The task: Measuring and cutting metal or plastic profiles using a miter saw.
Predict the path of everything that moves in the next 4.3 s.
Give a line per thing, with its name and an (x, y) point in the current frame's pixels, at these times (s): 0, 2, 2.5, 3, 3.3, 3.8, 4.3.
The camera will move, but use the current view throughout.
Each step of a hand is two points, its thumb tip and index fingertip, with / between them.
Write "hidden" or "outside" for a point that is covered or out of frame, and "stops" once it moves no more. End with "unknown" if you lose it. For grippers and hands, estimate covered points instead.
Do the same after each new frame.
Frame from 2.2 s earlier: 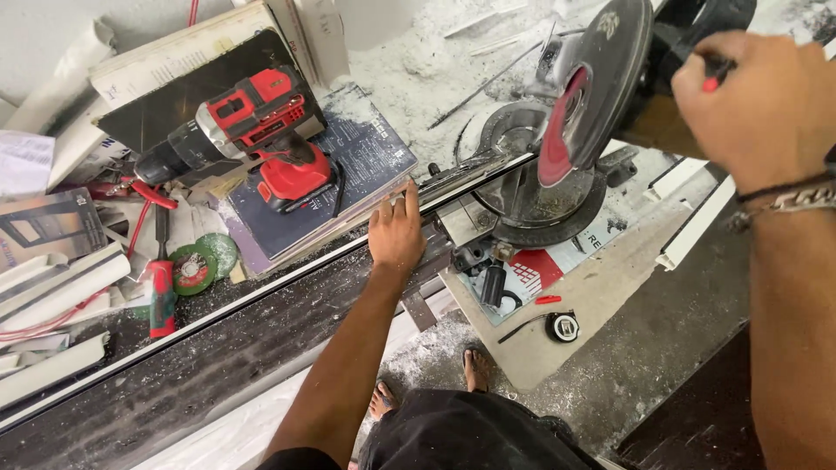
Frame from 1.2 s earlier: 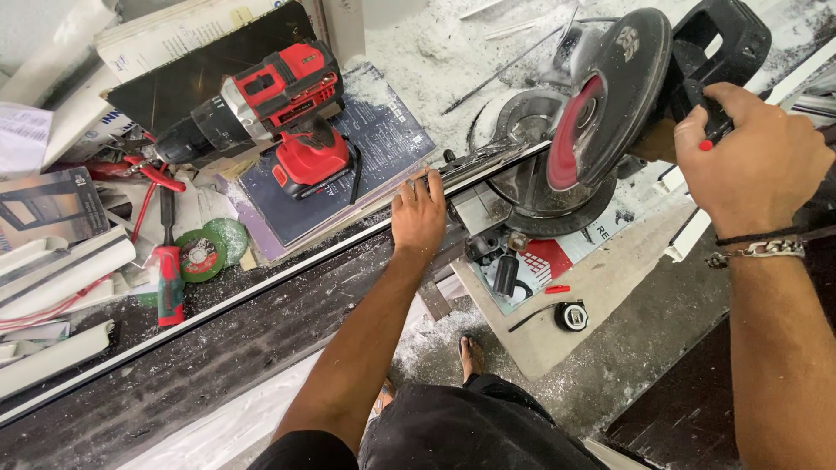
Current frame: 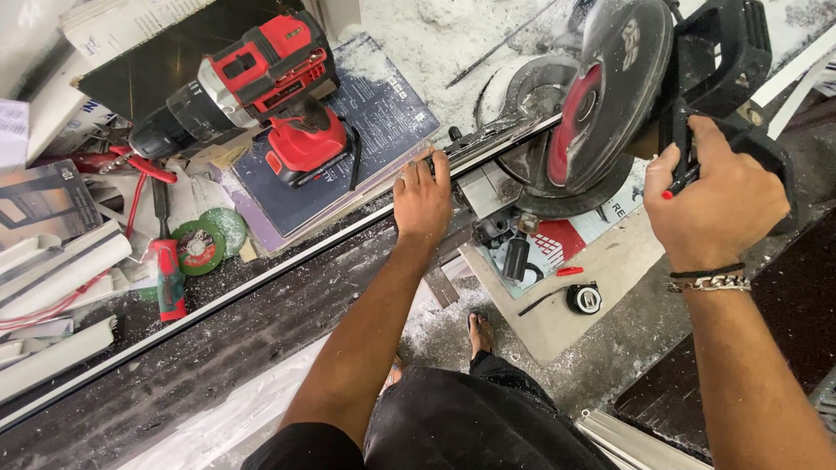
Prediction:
miter saw with red blade: (617, 111) (539, 19) (565, 51) (575, 37) (624, 55) (634, 65) (634, 65)
long white profile: (268, 275) (375, 283) (375, 283) (375, 283) (375, 283) (267, 350) (349, 340)
black marker pen: (681, 183) hidden outside outside outside outside (718, 308)
left hand: (435, 185)/(433, 152) (613, 143)/(619, 105) (643, 188)/(630, 201) (690, 366)/(680, 355) (493, 332)/(482, 323) (294, 335)/(264, 309) (367, 306)/(371, 293)

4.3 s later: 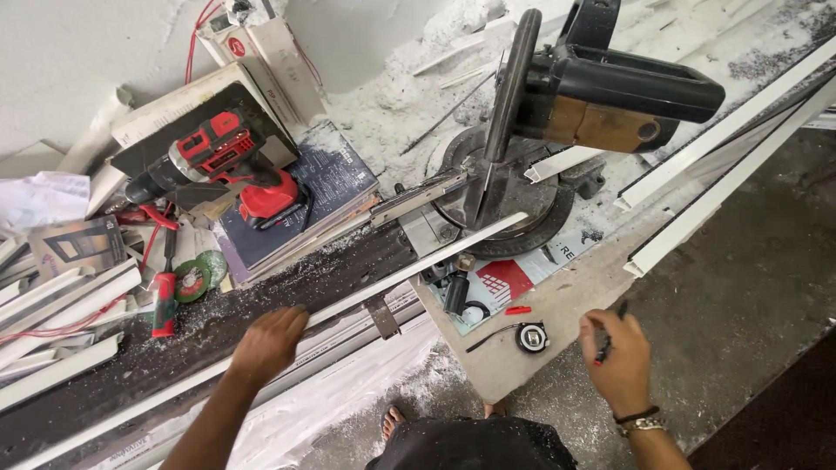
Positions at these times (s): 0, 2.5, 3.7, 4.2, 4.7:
long white profile: (261, 346) (266, 330) (239, 341) stops
round tape measure: (532, 338) (197, 350) (226, 336) stops
black marker pen: (611, 332) (553, 215) (425, 278) (399, 290) (398, 289)
left hand: (299, 327)/(303, 316) (228, 349)/(237, 339) (237, 337)/(233, 344) stops
right hand: (583, 323)/(589, 314) (543, 201)/(543, 207) (401, 275)/(401, 269) (378, 286)/(377, 282) (377, 285)/(378, 283)

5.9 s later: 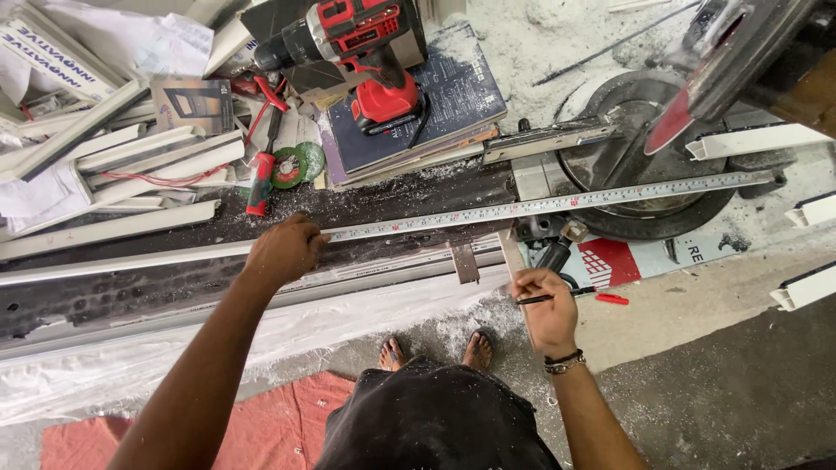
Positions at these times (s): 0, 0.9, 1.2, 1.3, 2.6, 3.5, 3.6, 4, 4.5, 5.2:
miter saw with red blade: (712, 91) (712, 91) (712, 91) (712, 91) (712, 91) (751, 78) (753, 72) (751, 69) (741, 71) (701, 104)
long white profile: (313, 239) (344, 232) (344, 232) (344, 232) (348, 223) (360, 200) (363, 197) (370, 197) (384, 192) (399, 188)
round tape measure: (298, 231) (309, 272) (291, 196) (303, 117) (334, 118) stops
black marker pen: (555, 295) (607, 311) (575, 322) (564, 331) (717, 334) outside outside outside outside (794, 99)
left hand: (327, 235)/(318, 239) (321, 258)/(326, 240) (304, 197)/(304, 192) (316, 121)/(310, 132) (234, 251)/(227, 235) (468, 183)/(455, 171) (475, 180)/(460, 167) (451, 183)/(449, 168) (496, 175)/(468, 170) (502, 174)/(473, 171)
right hand: (546, 280)/(526, 285) (600, 299)/(579, 279) (567, 307)/(546, 289) (556, 315)/(536, 294) (750, 316)/(676, 294) outside outside outside outside (814, 74)/outside

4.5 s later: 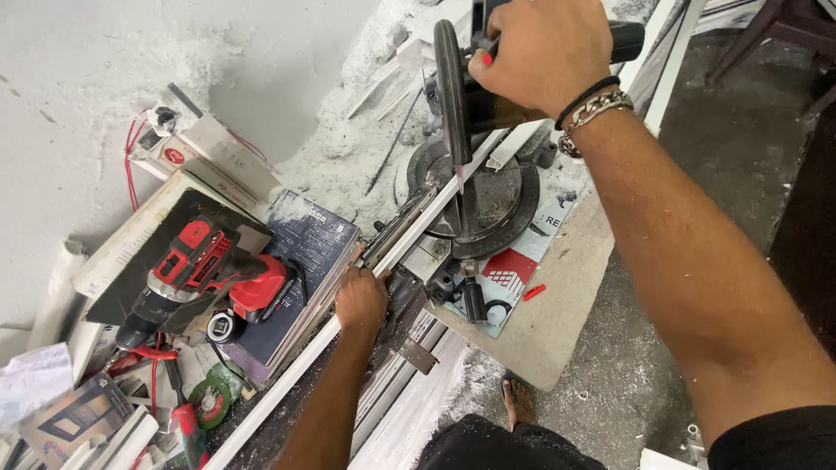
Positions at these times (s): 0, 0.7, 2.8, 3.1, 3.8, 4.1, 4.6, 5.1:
miter saw with red blade: (477, 111) (476, 141) hidden hidden (496, 138) stops
long white profile: (313, 350) (326, 337) hidden outside hidden hidden outside outside
black marker pen: (492, 50) (491, 134) hidden hidden hidden (644, 343) (571, 290) (610, 309)
red marker cap: (533, 292) (533, 292) (533, 292) (533, 292) (533, 292) (533, 292) (548, 291) (534, 339)
left hand: (388, 273)/(365, 283) (391, 269)/(370, 282) outside outside outside outside (468, 433)/(465, 438) (541, 347)/(532, 335)
right hand: (479, 52)/(499, 37) (492, 119)/(513, 114) unknown

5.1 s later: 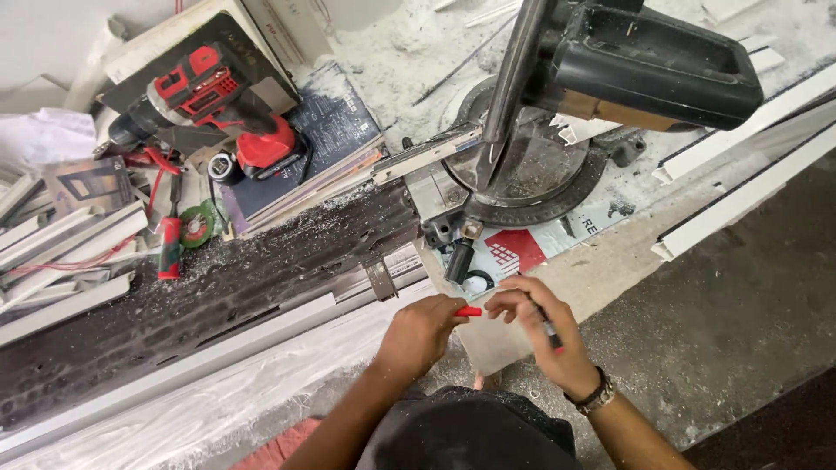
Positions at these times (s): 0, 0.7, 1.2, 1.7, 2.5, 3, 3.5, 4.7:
short white profile: (594, 129) (594, 129) (594, 129) (594, 129) (656, 97) (574, 184) (241, 376) (370, 194)
black marker pen: (546, 324) (435, 313) (261, 222) (227, 143) (227, 143) (227, 143) (227, 143) hidden
red marker cap: (468, 312) (391, 324) (242, 244) (208, 150) stops
left hand: (461, 321)/(460, 306) (368, 339)/(361, 332) (221, 249)/(225, 248) (195, 186)/(174, 174) unknown
right hand: (521, 305)/(499, 290) (399, 284)/(365, 289) (351, 282)/(341, 297) (417, 316)/(406, 327) (555, 127)/(573, 108) (489, 282)/(482, 271) (234, 389)/(233, 357) (591, 77)/(639, 21)

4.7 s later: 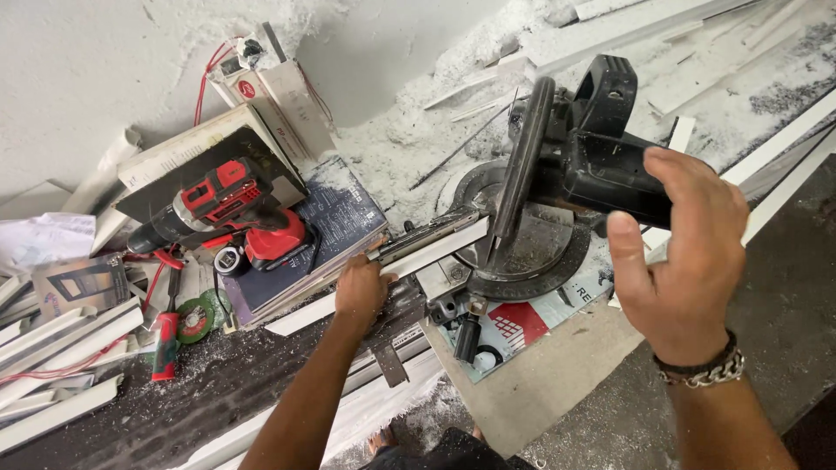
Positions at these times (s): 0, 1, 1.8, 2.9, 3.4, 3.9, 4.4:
left hand: (397, 279)/(379, 277) (398, 272)/(369, 265) (403, 269)/(375, 243) stops
right hand: (622, 208)/(655, 166) (538, 179)/(566, 148) (540, 186)/(568, 155) (536, 209)/(561, 176) (535, 215)/(558, 179) (544, 210)/(569, 183) (544, 216)/(568, 187)

